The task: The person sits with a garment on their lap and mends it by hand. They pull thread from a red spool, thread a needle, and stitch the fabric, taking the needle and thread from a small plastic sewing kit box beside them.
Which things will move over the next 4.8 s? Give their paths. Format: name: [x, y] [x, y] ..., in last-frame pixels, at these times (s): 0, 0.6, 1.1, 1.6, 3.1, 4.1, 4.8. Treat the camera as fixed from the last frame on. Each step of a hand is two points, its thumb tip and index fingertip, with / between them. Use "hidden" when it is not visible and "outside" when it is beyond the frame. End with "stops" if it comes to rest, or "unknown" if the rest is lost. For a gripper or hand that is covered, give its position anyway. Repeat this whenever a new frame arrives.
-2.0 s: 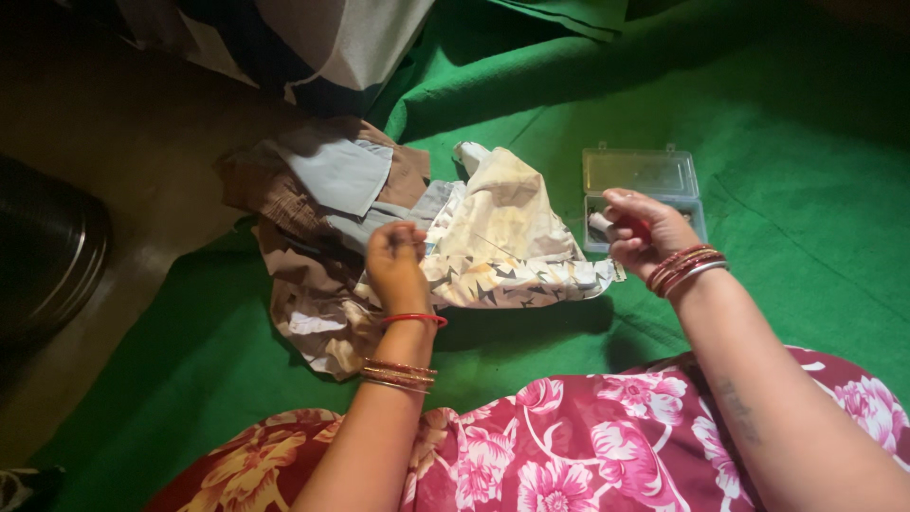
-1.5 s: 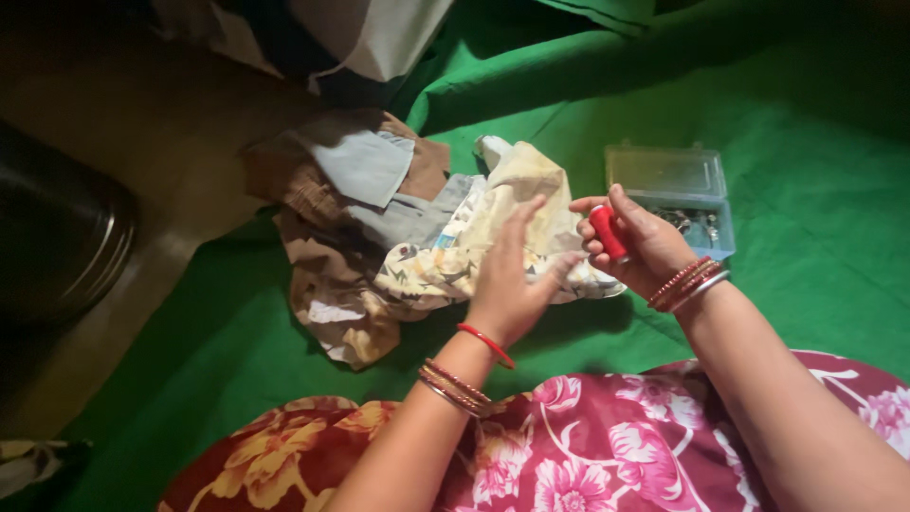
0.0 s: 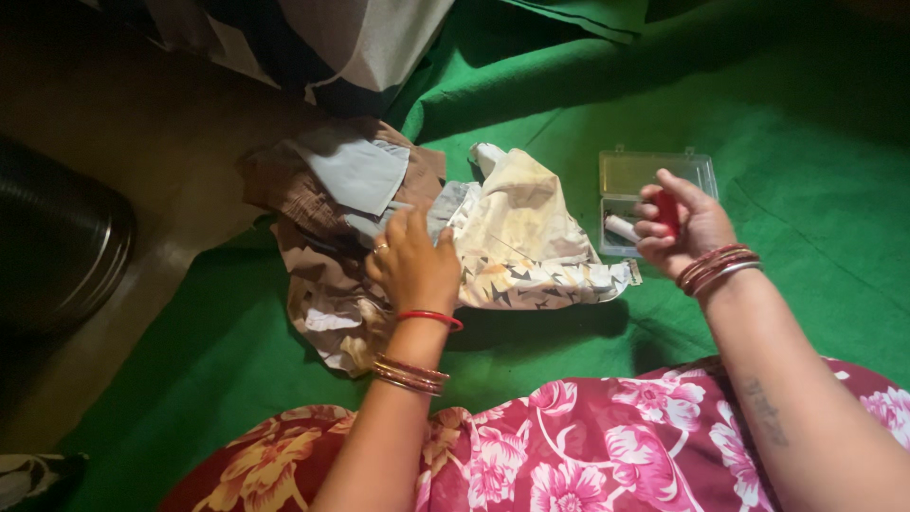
red thread spool: [665, 213] [577, 243] [603, 244] [631, 210] [616, 245] [635, 229] [610, 245]
left hand: [447, 234]/[427, 212] [574, 266]/[550, 226] [526, 250]/[528, 258] [466, 246]/[460, 249] [542, 245]/[537, 253] [456, 227]/[442, 185] [566, 264]/[566, 266]
right hand: [662, 170]/[654, 196] [579, 212]/[554, 225] [587, 217]/[577, 220] [614, 200]/[623, 205] [591, 213]/[574, 208] [619, 216]/[614, 204] [594, 232]/[578, 219]

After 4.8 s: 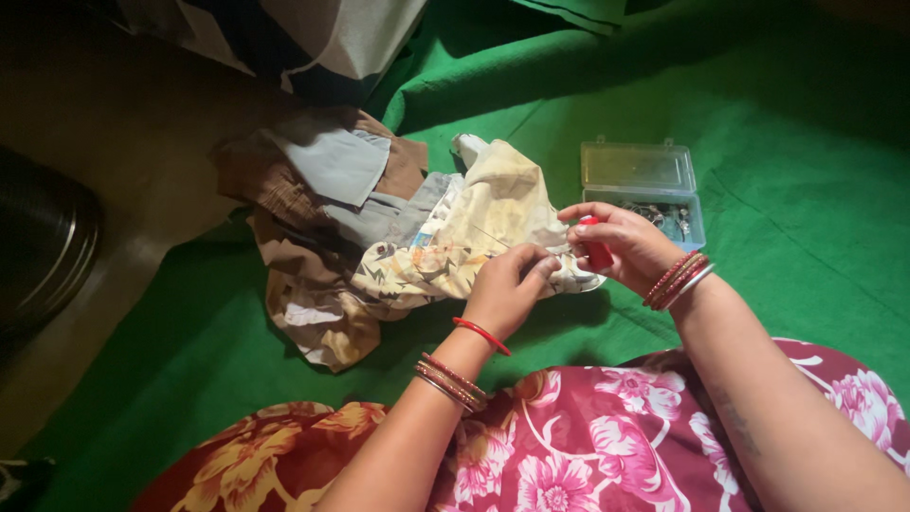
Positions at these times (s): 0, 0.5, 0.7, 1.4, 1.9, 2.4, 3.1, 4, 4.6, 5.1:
red thread spool: [594, 242] [567, 224] [562, 264] [566, 252] [564, 232] [559, 226] [566, 296] [649, 343] stops
left hand: [551, 261]/[551, 263] [546, 260]/[549, 262] [541, 257]/[543, 260] [539, 257]/[536, 260] [538, 259]/[535, 258] [546, 266]/[547, 272] [547, 269]/[547, 271] [568, 282]/[562, 282] [562, 283]/[554, 281] [544, 274]/[542, 275]
right hand: [578, 229]/[562, 216] [585, 218]/[572, 210] [565, 258]/[551, 251] [569, 261]/[585, 249] [563, 240]/[581, 235] [569, 232]/[579, 225] [574, 285]/[574, 278] [641, 269]/[638, 268] [616, 261]/[628, 262] [579, 256]/[574, 239]

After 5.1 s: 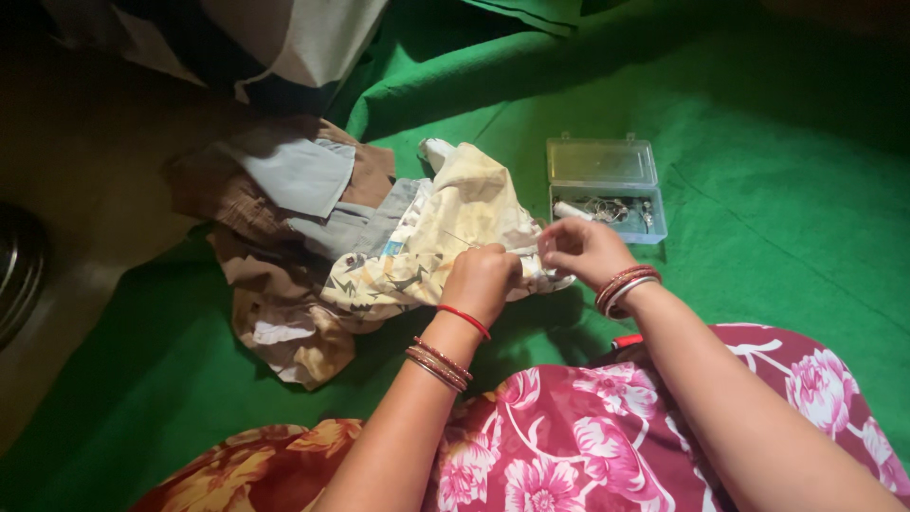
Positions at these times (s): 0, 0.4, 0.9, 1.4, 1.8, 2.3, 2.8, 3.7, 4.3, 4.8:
left hand: [515, 279]/[513, 280] [512, 263]/[502, 262] [515, 259]/[503, 256] [526, 265]/[514, 265] [493, 243]/[482, 245] [493, 245]/[483, 248] [494, 246]/[482, 248] [481, 249]/[478, 255] [386, 231]/[397, 238] [345, 221]/[354, 231]
right hand: [548, 258]/[543, 242] [531, 271]/[522, 255] [531, 262]/[528, 252] [542, 259]/[544, 241] [594, 208]/[587, 203] [715, 206]/[684, 199] [610, 239]/[601, 219] [528, 232]/[527, 234] [581, 200]/[580, 204] [603, 195]/[604, 200]

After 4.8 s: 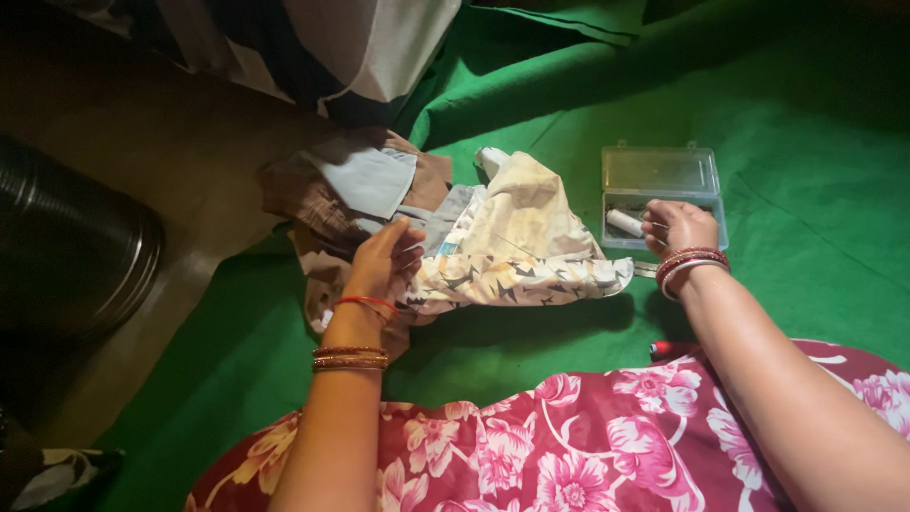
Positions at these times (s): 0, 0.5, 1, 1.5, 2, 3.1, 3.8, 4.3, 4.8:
left hand: [400, 221]/[408, 231] [349, 205]/[353, 220] [323, 206]/[331, 220] [324, 210]/[333, 221] [503, 248]/[490, 204] [593, 270]/[601, 267] [513, 235]/[523, 224] [578, 214]/[580, 213] [457, 193]/[455, 194]
right hand: [654, 203]/[655, 208] [625, 216]/[623, 219] [640, 223]/[637, 223] [663, 210]/[662, 212] [616, 229]/[623, 226] [633, 230]/[639, 229] [641, 190]/[639, 189] [616, 202]/[620, 197] [657, 188]/[656, 188]

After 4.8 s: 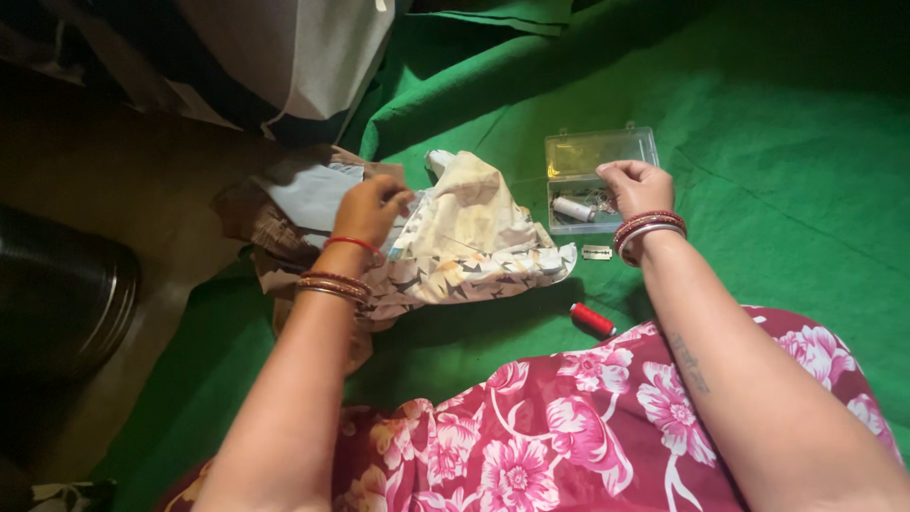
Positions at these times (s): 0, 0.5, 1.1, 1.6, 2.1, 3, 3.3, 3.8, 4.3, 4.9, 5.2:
red thread spool: [593, 320] [593, 320] [563, 216] [542, 244] [536, 233] [527, 213] [527, 229] [589, 156] [630, 214] stops
left hand: [407, 197]/[407, 198] [428, 207]/[421, 181] [561, 247]/[542, 206] [529, 220]/[536, 232] [523, 220]/[530, 233] [511, 221]/[517, 221] [519, 222]/[518, 226] [491, 230]/[495, 231] [496, 234]/[496, 218] [523, 221]/[520, 217] [484, 219]/[480, 220]
right hand: [602, 172]/[603, 172] [597, 248]/[603, 233] [571, 232]/[569, 215] [555, 234]/[550, 230] [540, 221]/[541, 215] [550, 197]/[544, 197] [543, 220]/[547, 215] [605, 160]/[610, 150] [640, 216]/[644, 205] [546, 236]/[543, 225] [537, 226]/[537, 219]

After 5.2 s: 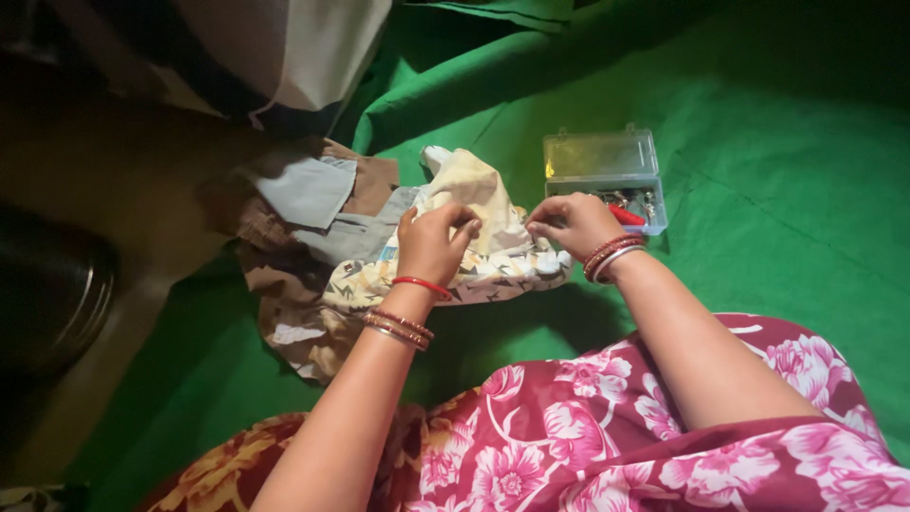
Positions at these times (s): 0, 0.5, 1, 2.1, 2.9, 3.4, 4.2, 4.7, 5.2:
left hand: [476, 222]/[472, 223] [470, 264]/[461, 241] [476, 257]/[472, 258] [463, 259]/[457, 258] [469, 261]/[468, 260] [469, 262]/[470, 257] [468, 255]/[468, 253] [471, 253]/[469, 250] [474, 244]/[470, 246]
right hand: [530, 231]/[531, 223] [502, 260]/[502, 254] [493, 256]/[491, 247] [484, 265]/[485, 256] [492, 250]/[489, 248] [487, 267]/[487, 259] [488, 260]/[486, 251] [487, 252]/[487, 245] [487, 246]/[488, 237]

